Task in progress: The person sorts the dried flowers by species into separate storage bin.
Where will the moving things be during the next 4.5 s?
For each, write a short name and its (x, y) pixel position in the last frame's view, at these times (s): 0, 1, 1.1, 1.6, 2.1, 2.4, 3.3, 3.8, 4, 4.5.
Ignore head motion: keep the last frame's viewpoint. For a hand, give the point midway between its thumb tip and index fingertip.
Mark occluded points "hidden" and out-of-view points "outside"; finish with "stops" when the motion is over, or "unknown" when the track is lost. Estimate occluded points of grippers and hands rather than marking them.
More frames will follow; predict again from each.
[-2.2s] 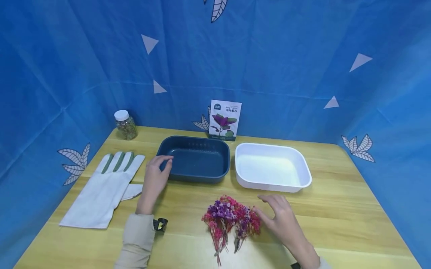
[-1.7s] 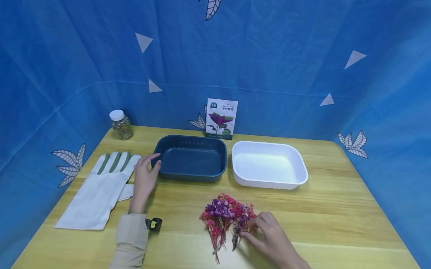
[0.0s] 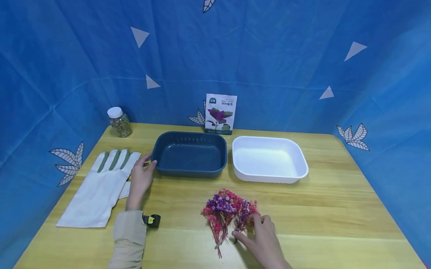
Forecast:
purple dried flower sprig: (242, 218) (241, 215) (241, 214) (245, 209) (243, 198) (233, 176) (198, 141) (194, 154) stops
right hand: (240, 227) (245, 224) (245, 224) (246, 222) (245, 212) (237, 191) (206, 151) (203, 152) (204, 151) (211, 156)

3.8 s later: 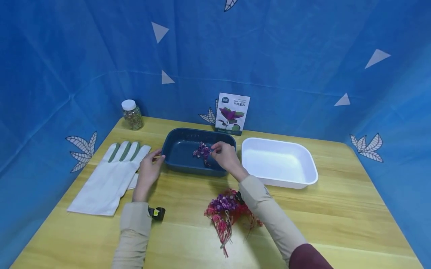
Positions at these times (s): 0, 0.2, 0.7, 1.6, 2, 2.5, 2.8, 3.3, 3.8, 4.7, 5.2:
right hand: (213, 151) (214, 150) (222, 155) (235, 212) (231, 220) (230, 220) (231, 221) (233, 220) (235, 215) stops

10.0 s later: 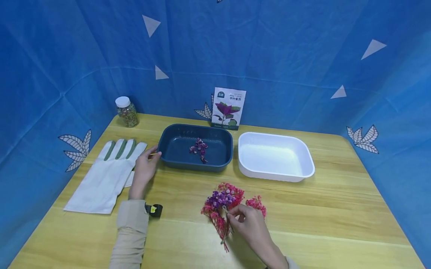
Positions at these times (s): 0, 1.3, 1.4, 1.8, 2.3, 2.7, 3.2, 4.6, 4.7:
purple dried flower sprig: (223, 200) (225, 201) (225, 201) (224, 197) (223, 183) (223, 153) (208, 138) (217, 155) (217, 155)
right hand: (230, 215) (231, 218) (230, 217) (230, 214) (229, 197) (230, 166) (213, 147) (219, 156) (222, 166)

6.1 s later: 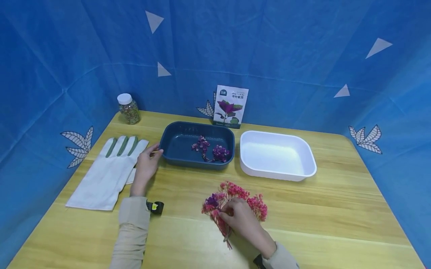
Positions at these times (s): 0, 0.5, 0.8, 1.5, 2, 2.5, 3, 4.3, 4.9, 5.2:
small purple dried flower sprig: (213, 201) (211, 199) (211, 191) (206, 150) stops
left hand: (163, 146) (162, 146) (162, 146) (163, 146) (162, 147) (163, 146) (162, 147) (197, 157) (234, 191) (249, 207)
right hand: (222, 213) (225, 206) (225, 196) (219, 158) (212, 149) (230, 144) (267, 148) (316, 170) stops

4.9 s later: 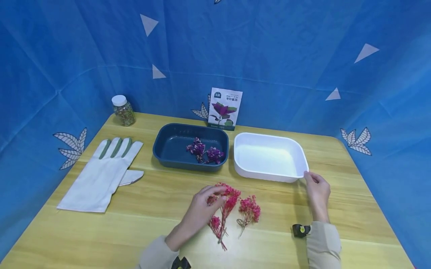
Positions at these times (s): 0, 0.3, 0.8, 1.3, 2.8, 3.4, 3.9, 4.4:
pink dried flower sprig: (249, 210) (249, 210) (249, 210) (250, 210) (259, 215) (263, 204) (258, 176) (253, 157)
left hand: (228, 192) (243, 207) (250, 216) (248, 220) (246, 225) (251, 216) (249, 190) (246, 170)

